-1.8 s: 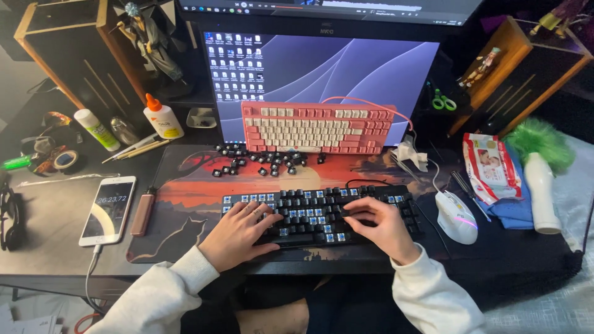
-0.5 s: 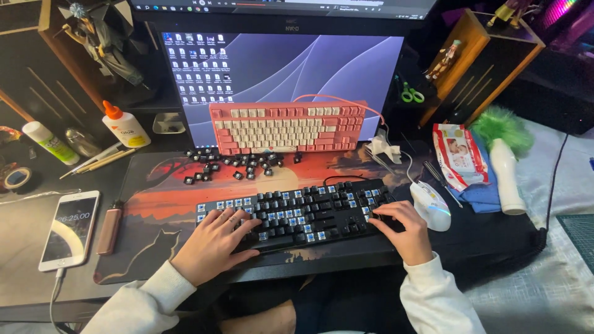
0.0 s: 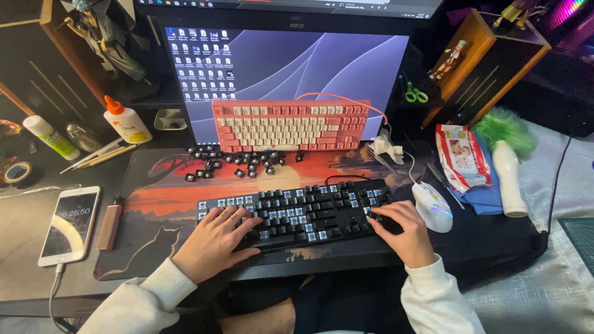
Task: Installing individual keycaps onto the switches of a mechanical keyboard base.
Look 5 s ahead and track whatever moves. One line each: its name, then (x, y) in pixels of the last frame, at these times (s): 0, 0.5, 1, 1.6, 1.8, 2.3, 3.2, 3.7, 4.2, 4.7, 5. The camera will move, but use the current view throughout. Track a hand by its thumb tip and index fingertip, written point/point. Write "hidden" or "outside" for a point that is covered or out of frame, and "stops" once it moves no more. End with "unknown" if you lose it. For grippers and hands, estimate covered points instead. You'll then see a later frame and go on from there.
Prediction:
black keycap: (300, 156) (300, 156) (300, 156) (300, 156) (300, 156) (304, 153) (351, 181) (356, 192) (338, 184) (332, 184) (332, 185)
left hand: (259, 249)/(260, 219) (259, 249)/(260, 219) (260, 249)/(261, 219) (260, 250)/(259, 218) (256, 254)/(255, 216) (257, 254)/(250, 208) stops
right hand: (371, 222)/(373, 209) (373, 223)/(373, 216) (373, 224)/(373, 217) (360, 206)/(363, 204) (319, 171)/(322, 166) (298, 158)/(308, 156) (355, 187)/(353, 175) (356, 196)/(353, 188) (341, 187)/(338, 180) (336, 187)/(333, 182) (336, 188)/(334, 183)

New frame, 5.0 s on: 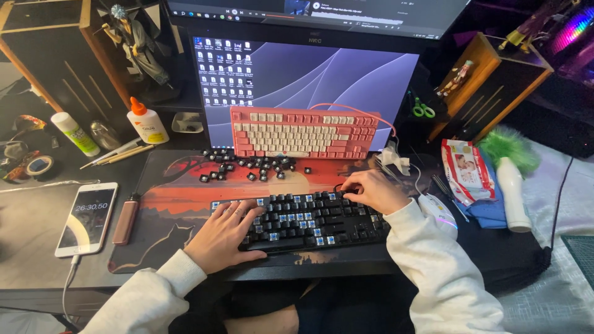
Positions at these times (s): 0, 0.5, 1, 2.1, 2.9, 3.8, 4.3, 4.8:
black keycap: (307, 171) (307, 171) (310, 169) (340, 206) (386, 202) (380, 202) stops
right hand: (344, 196)/(342, 191) (339, 193)/(341, 189) (313, 172)/(305, 169) (339, 214)/(335, 201) (386, 209)/(381, 201) stops

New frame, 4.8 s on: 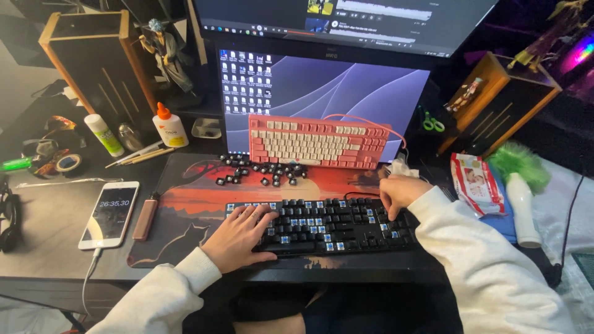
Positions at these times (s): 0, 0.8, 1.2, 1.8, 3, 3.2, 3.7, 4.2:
black keycap: hidden (300, 175) (287, 196) (283, 188) (306, 195) (306, 196) (311, 207) (320, 212)
left hand: (277, 259)/(277, 215) (278, 259)/(276, 214) (275, 259)/(274, 218) (275, 259)/(272, 217) (275, 262)/(271, 208) (274, 263)/(272, 207) (277, 262)/(279, 216) (289, 256)/(293, 221)
right hand: (393, 222)/(392, 212) (304, 181)/(301, 178) (306, 185)/(303, 184) (278, 195)/(275, 186) (302, 205)/(300, 185) (302, 206)/(300, 188) (312, 210)/(311, 204) (320, 220)/(321, 211)

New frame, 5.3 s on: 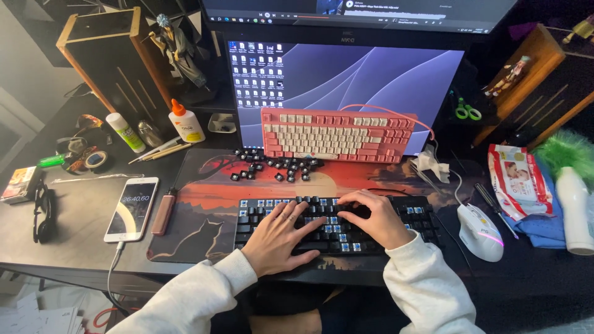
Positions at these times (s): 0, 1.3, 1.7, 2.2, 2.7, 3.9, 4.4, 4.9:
black keycap: hidden hidden (250, 174) (249, 179) (266, 199) (284, 208) (286, 211) hidden
left hand: (319, 254)/(325, 217) (242, 185)/(234, 199) (234, 202)/(236, 192) (242, 194)/(243, 179) (262, 201)/(266, 191) (254, 213)/(272, 209) (254, 217)/(276, 213) (253, 221)/(280, 212)
right hand: (338, 216)/(337, 202) (331, 208)/(344, 219) (266, 178)/(251, 172) (252, 185)/(247, 176) (267, 208)/(267, 196) (285, 213)/(289, 206) (280, 214)/(288, 207) (282, 182)/(278, 180)

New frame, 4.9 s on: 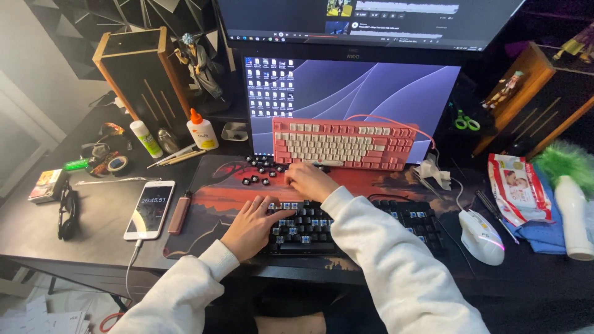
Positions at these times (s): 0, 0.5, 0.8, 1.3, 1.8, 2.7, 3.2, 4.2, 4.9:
black keycap: (288, 180) (295, 191) (286, 192) (286, 207) (261, 208) (254, 213) hidden hidden hidden
black keycap: hidden hidden hidden hidden hidden (253, 179) (255, 173) (260, 196) (254, 205)
left hand: (265, 221)/(291, 213) (264, 210)/(278, 203) (274, 202)/(278, 189) (280, 208)/(282, 203) (242, 197)/(246, 193) (248, 212)/(251, 210) (246, 201)/(247, 198) (263, 204)/(255, 194) (241, 201)/(248, 196)
right hand: (292, 186)/(288, 184) (293, 199)/(292, 193) (286, 200)/(283, 187) (288, 213)/(286, 201) (261, 214)/(262, 206) (256, 214)/(261, 213) (255, 180)/(250, 175) (257, 203)/(258, 191) (255, 206)/(253, 201)

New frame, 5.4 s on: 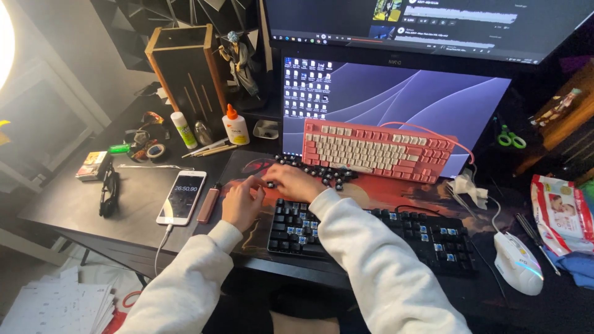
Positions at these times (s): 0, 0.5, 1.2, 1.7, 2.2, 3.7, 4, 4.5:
black keycap: (270, 184) (283, 189) (296, 198) (291, 227) (295, 220) hidden hidden hidden
white computer mouse: (518, 263) (518, 263) (518, 263) (518, 263) (518, 263) (514, 261) (510, 259) (532, 263)
left hand: (261, 191)/(266, 186) (284, 195)/(283, 185) (293, 204)/(296, 191) (273, 192)/(283, 186) (278, 193)/(285, 191) (302, 228)/(304, 205) (302, 228)/(304, 205) (296, 228)/(299, 204)
right hand: (276, 186)/(265, 181) (286, 191)/(279, 181) (298, 206)/(293, 192) (293, 231)/(292, 228) (292, 232)/(297, 233) (509, 266)/(505, 242) (504, 266)/(506, 240) outside

